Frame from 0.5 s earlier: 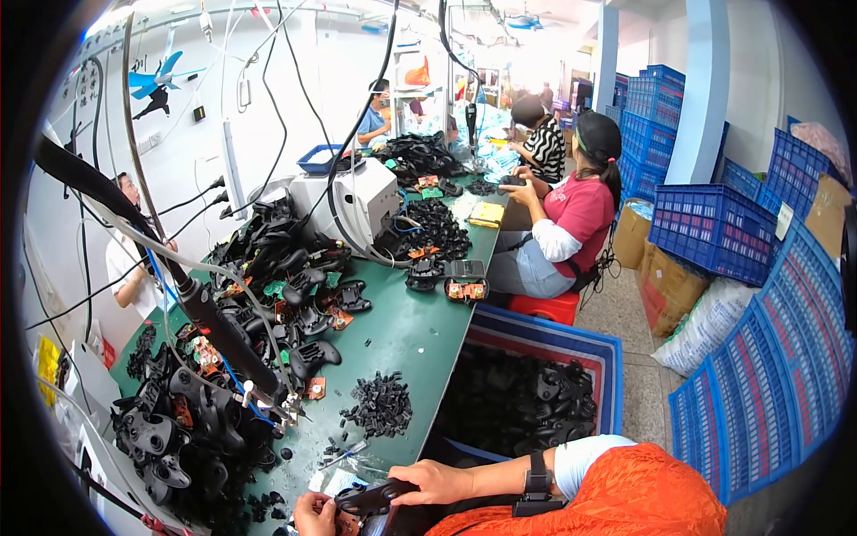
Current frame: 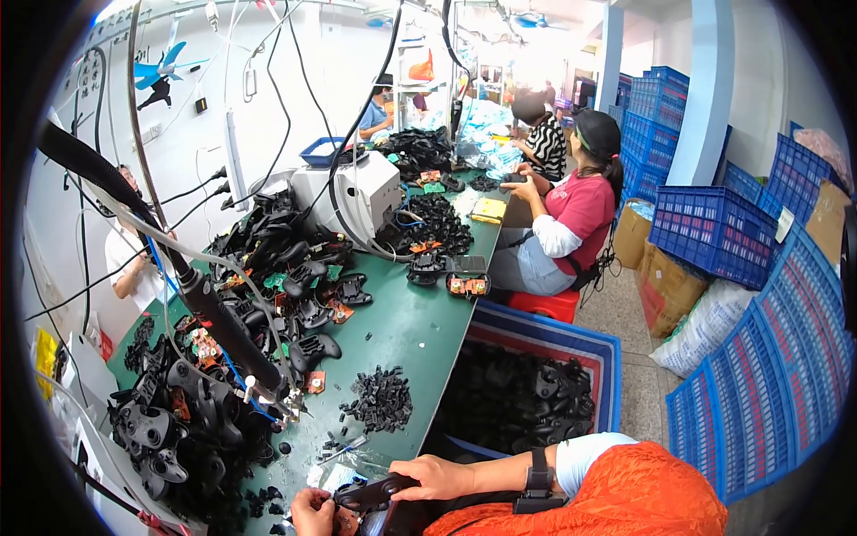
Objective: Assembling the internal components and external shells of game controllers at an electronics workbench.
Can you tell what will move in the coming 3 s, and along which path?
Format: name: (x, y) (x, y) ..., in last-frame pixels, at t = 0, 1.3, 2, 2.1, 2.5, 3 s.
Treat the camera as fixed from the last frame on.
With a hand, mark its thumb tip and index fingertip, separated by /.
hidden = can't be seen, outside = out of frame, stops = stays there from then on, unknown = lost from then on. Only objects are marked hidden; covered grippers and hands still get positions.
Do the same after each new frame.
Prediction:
black controller front shell: (375, 492) (328, 472) (370, 451) (371, 451) (368, 440) (361, 504)
controller base with orange circuit board: (349, 520) (350, 516) (366, 508) (366, 508) (366, 506) (356, 515)
left hand: (328, 497)/(324, 494) (300, 487)/(292, 476) (341, 498)/(325, 494) (341, 499)/(326, 494) (339, 499)/(322, 493) (348, 535)/(323, 526)
right hand: (395, 500)/(395, 481) (353, 481)/(320, 433) (388, 466)/(365, 419) (388, 466)/(365, 419) (383, 461)/(365, 414) (387, 506)/(348, 469)

